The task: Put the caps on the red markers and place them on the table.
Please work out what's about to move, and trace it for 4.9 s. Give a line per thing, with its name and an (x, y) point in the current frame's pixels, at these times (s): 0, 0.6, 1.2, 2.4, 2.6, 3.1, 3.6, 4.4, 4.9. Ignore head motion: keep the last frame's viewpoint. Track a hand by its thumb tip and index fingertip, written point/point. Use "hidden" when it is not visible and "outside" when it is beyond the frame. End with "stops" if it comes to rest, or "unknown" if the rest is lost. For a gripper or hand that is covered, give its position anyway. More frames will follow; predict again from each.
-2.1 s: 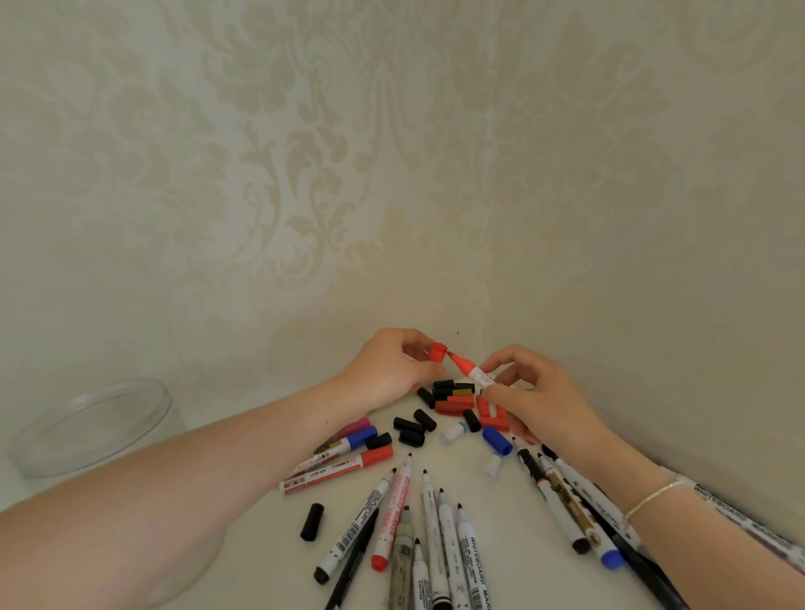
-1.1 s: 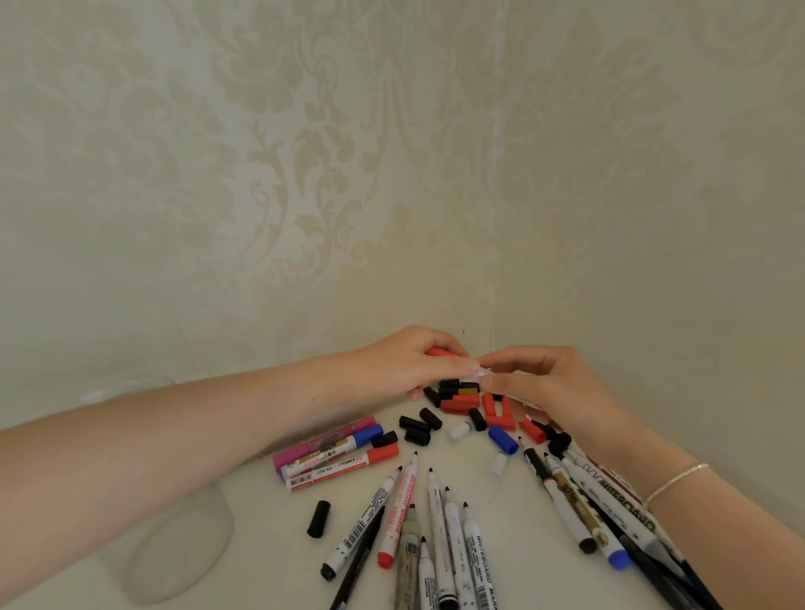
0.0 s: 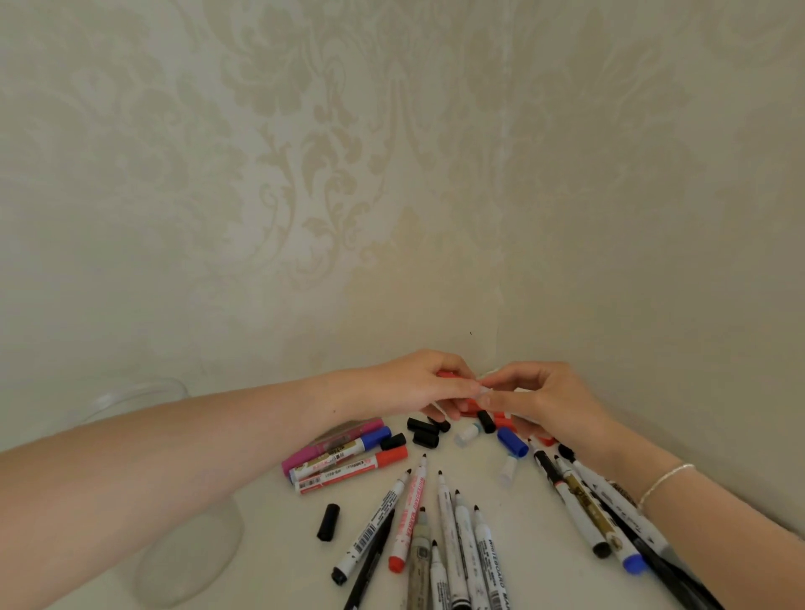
red whiteboard marker: (482, 391) (381, 421) hidden hidden hidden hidden hidden (371, 459) (371, 459)
red marker cap: (447, 376) (379, 428) (322, 471) stops
red whiteboard marker: hidden hidden hidden hidden (625, 456) (600, 439) (622, 430) (578, 412) (571, 416)
red marker cap: hidden hidden hidden hidden hidden (522, 423) (519, 410) (513, 388) (519, 404)
left hand: (483, 383)/(482, 394) (352, 427)/(346, 421) (411, 454)/(390, 453) (510, 447)/(497, 445) (533, 446)/(527, 432) (510, 421)/(534, 414) (534, 427)/(542, 426) (514, 408)/(520, 387) (524, 415)/(532, 403)
right hand: (476, 398)/(476, 389) (503, 448)/(487, 432) (494, 448)/(477, 441) (609, 431)/(589, 425) (631, 467)/(623, 450) (601, 448)/(599, 441) (592, 394)/(587, 399) (582, 428)/(568, 410) (562, 427)/(548, 410)

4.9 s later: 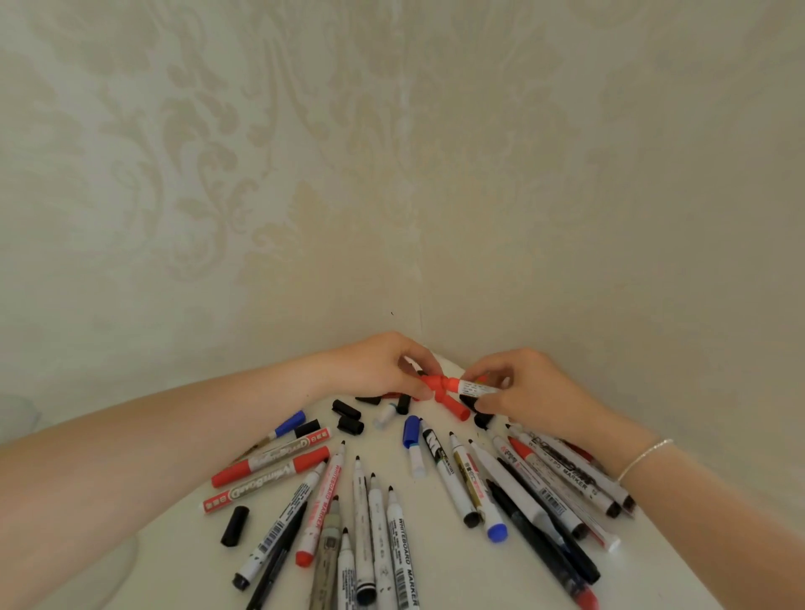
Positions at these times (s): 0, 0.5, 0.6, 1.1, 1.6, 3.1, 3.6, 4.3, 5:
red whiteboard marker: (475, 389) (466, 369) (470, 367) (461, 374) (425, 371) hidden hidden (196, 488) (196, 488)
red marker cap: (430, 381) (431, 364) (435, 364) (437, 371) (398, 313) hidden hidden (297, 445) (297, 445)
red whiteboard marker: (562, 492) (562, 492) (562, 492) (562, 492) (562, 492) (500, 392) (491, 370) (432, 388) (415, 375)
red marker cap: (455, 407) (455, 407) (455, 407) (455, 407) hidden (454, 407) (436, 364) (402, 372) (380, 357)
left hand: (434, 392)/(444, 379) (455, 352)/(445, 374) (460, 355)/(452, 374) (464, 360)/(451, 376) (428, 321)/(424, 329) (454, 406)/(473, 395) (438, 373)/(438, 363) (424, 387)/(429, 372) (427, 371)/(418, 370)
right hand: (468, 400)/(454, 385) (454, 386)/(440, 354) (453, 384)/(449, 362) (447, 390)/(453, 376) (469, 393)/(451, 381) (483, 374)/(487, 368) (483, 369)/(476, 362) (438, 392)/(423, 383) (414, 381)/(422, 379)

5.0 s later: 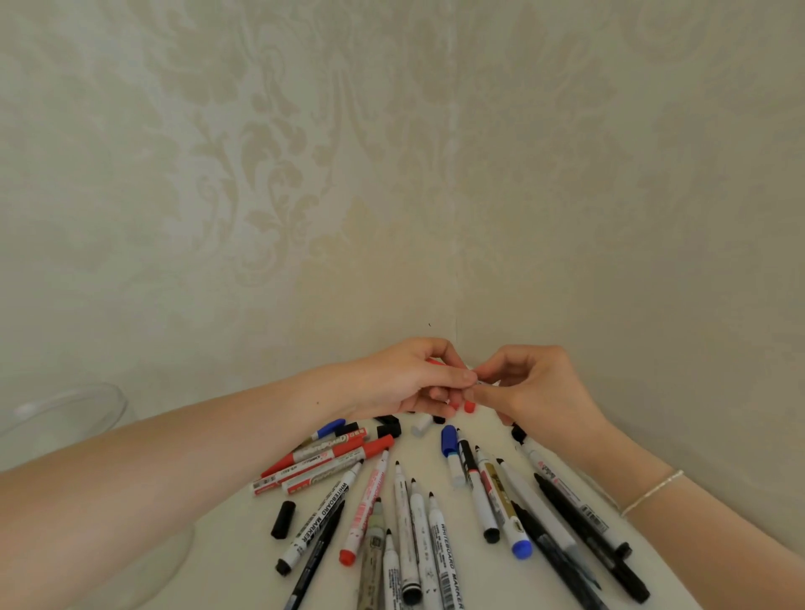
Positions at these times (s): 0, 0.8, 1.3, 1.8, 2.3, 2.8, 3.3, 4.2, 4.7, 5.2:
red whiteboard marker: (479, 381) (377, 416) (353, 457) (337, 479) stops
red marker cap: (435, 363) (341, 440) (317, 471) (293, 502) stops
white and gold marker with blue end: (502, 502) (502, 502) (502, 502) (508, 517) (499, 445) (502, 426) (481, 429) (463, 380) (463, 379) (451, 379)
blue marker cap: (449, 440) (449, 440) (449, 440) (449, 440) (448, 442) (457, 406) (442, 376) (427, 364) (436, 378) (434, 380)
left hand: (475, 380)/(466, 379) (376, 439)/(371, 422) (343, 478)/(342, 448) (354, 480)/(349, 460) (453, 420)/(441, 422) (459, 387)/(459, 388) (441, 364)/(447, 369) (432, 358)/(444, 371) (463, 358)/(462, 377) (460, 361)/(457, 385)
right hand: (462, 389)/(471, 388) (445, 414)/(429, 380) (505, 429)/(490, 423) (479, 469)/(484, 454) (482, 430)/(503, 420) (485, 415)/(500, 399) (459, 421)/(470, 403) (464, 384)/(460, 381) (446, 384)/(453, 379) (442, 387)/(451, 384)

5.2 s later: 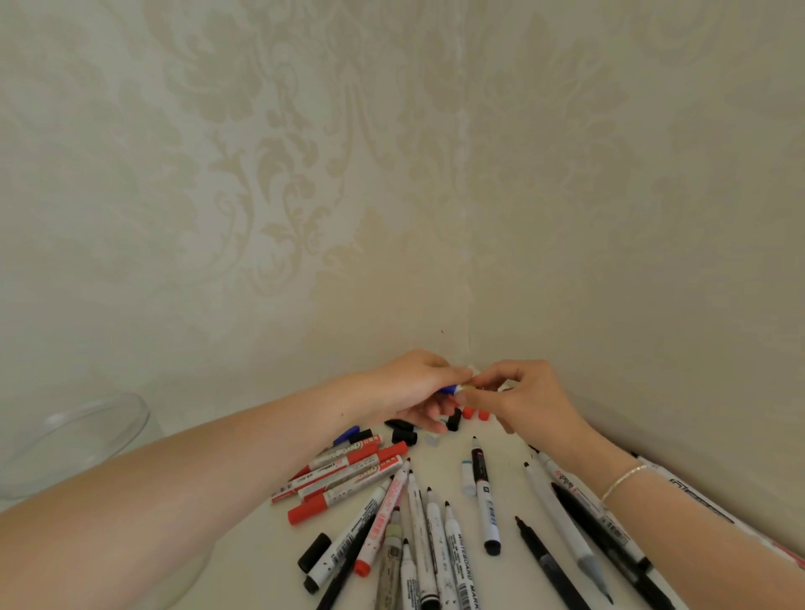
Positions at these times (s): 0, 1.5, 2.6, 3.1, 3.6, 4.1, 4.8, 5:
white and gold marker with blue end: (465, 387) hidden hidden hidden hidden hidden hidden (420, 383)
red whiteboard marker: hidden (629, 465) (575, 424) (516, 375) (503, 390) (514, 377) (439, 400) (380, 454)
red marker cap: (471, 405) (471, 405) (492, 377) (461, 366) (464, 383) (466, 371) (469, 355) (424, 430)
left hand: (474, 369)/(471, 393) (458, 391)/(460, 393) (495, 380)/(501, 374) (466, 376)/(470, 359) (474, 392)/(482, 381) (493, 372)/(491, 374) (474, 370)/(478, 354) (413, 454)/(407, 431)
right hand: (456, 396)/(465, 392) (590, 405)/(568, 396) (596, 423)/(586, 408) (530, 380)/(519, 372) (502, 394)/(497, 383) (490, 376)/(492, 371) (590, 408)/(574, 400) (631, 467)/(623, 451)

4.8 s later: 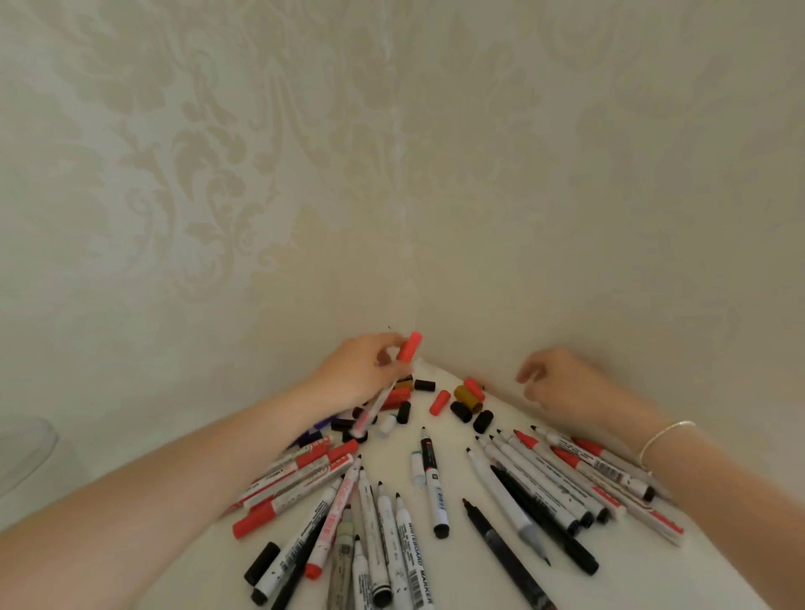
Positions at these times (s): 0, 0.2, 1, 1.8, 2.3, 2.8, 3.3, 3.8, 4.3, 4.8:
red whiteboard marker: (382, 394) (326, 454) (300, 482) hidden hidden (311, 476) stops
red marker cap: (410, 347) (371, 426) (352, 448) stops
red whiteboard marker: (616, 493) (616, 493) (538, 452) (512, 384) (505, 368) (488, 380) (461, 372) (450, 366) (436, 347) (280, 471)
red marker cap: (439, 402) (439, 402) (439, 402) (439, 402) (448, 366) (434, 357) (432, 362) (430, 361) (405, 323) (333, 421)
left hand: (418, 362)/(421, 346) (363, 451)/(357, 428) (336, 473)/(342, 441) (427, 388)/(427, 378) (441, 379)/(441, 372) (429, 362)/(439, 351) (453, 351)/(455, 370) (450, 347)/(447, 365) (435, 321)/(416, 328) (338, 445)/(341, 408)
right hand: (526, 389)/(512, 383) (563, 440)/(556, 426) (529, 474)/(544, 451) (492, 368)/(495, 371) (492, 364)/(486, 370) (471, 385)/(466, 382) (460, 377)/(455, 371) (441, 362)/(447, 367) (440, 359)/(431, 347) (605, 457)/(586, 422)

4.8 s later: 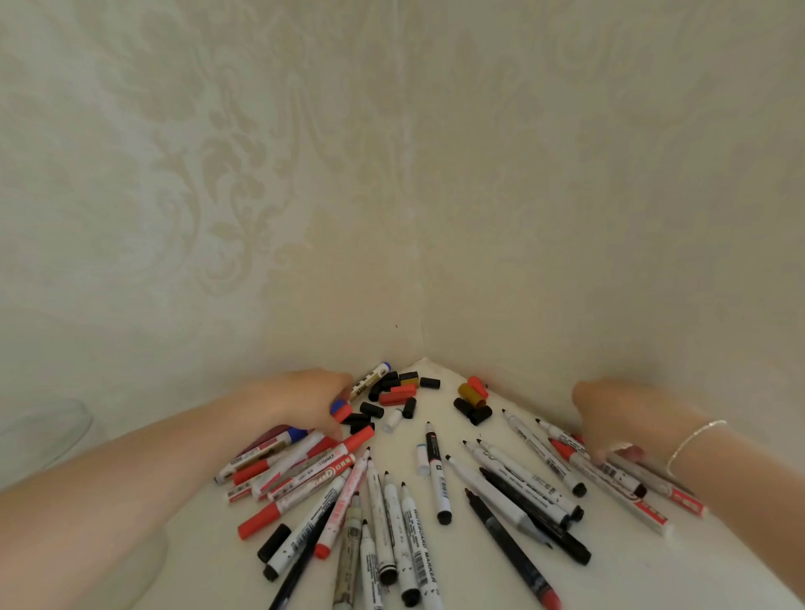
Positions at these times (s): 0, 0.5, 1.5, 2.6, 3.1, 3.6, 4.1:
red whiteboard marker: (613, 488) (612, 489) (516, 386) (491, 377) (482, 380) (471, 383) (469, 375)
red marker cap: hidden hidden hidden (413, 393) (440, 361) (430, 364) (436, 369)
left hand: (346, 436)/(349, 401) (349, 435)/(345, 416) (407, 388)/(410, 391) (411, 390)/(405, 398) (447, 372)/(447, 358) (445, 382)/(449, 372) (456, 363)/(457, 377)
right hand: (602, 450)/(585, 417) (584, 481)/(572, 434) (495, 365)/(486, 372) (489, 372)/(477, 373) (478, 375)/(471, 378) (470, 391)/(461, 380) (465, 384)/(456, 369)

